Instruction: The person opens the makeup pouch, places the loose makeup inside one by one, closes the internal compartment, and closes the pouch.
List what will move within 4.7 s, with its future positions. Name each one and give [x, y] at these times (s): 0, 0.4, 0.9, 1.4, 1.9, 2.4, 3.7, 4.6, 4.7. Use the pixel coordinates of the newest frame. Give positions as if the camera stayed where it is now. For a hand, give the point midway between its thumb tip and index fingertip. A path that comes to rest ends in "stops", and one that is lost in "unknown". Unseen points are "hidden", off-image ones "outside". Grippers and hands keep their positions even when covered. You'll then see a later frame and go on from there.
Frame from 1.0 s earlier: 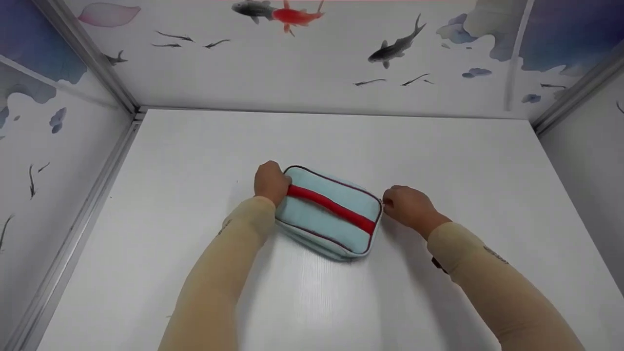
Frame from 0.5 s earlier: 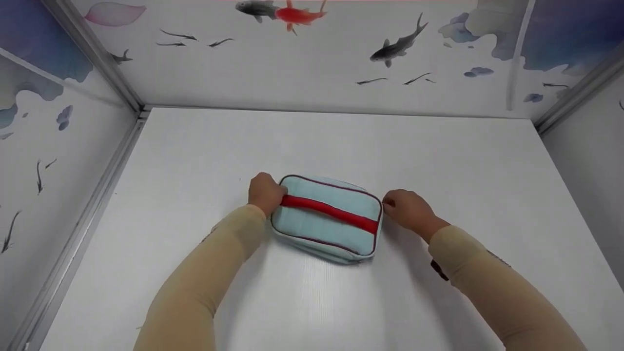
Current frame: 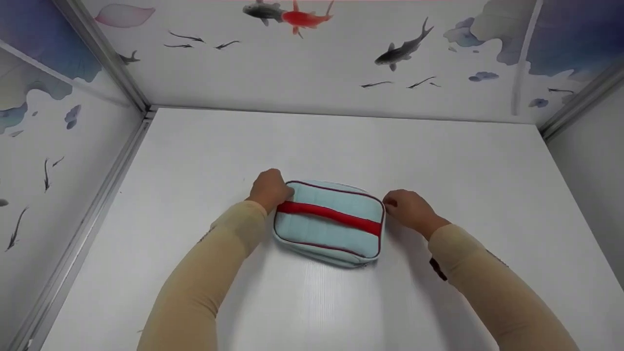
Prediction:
left hand: [292, 190] [336, 182] [360, 192] [364, 197] [356, 190] [328, 177] [311, 189] [300, 199] [300, 201]
right hand: [388, 207] [387, 208] [386, 208] [386, 207] [389, 206] [392, 201] [377, 213] [364, 226] [362, 225]

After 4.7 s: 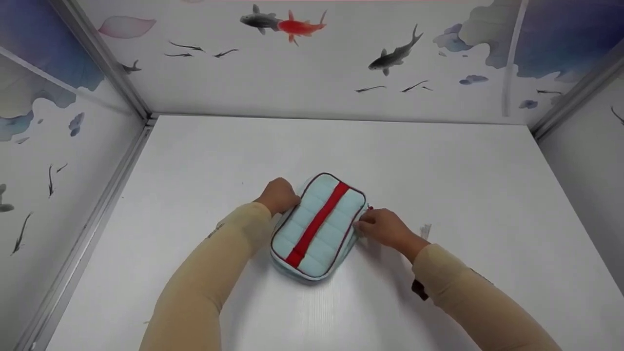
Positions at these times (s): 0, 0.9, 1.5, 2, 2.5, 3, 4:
light blue makeup pouch with red handle: [319, 227] [339, 234] [348, 232] stops
left hand: [298, 203] [317, 231] [329, 240] [326, 239] [291, 211] [297, 184] [319, 190]
right hand: [359, 225] [363, 204] [360, 197] [369, 193] [396, 216] [410, 242] [398, 259]

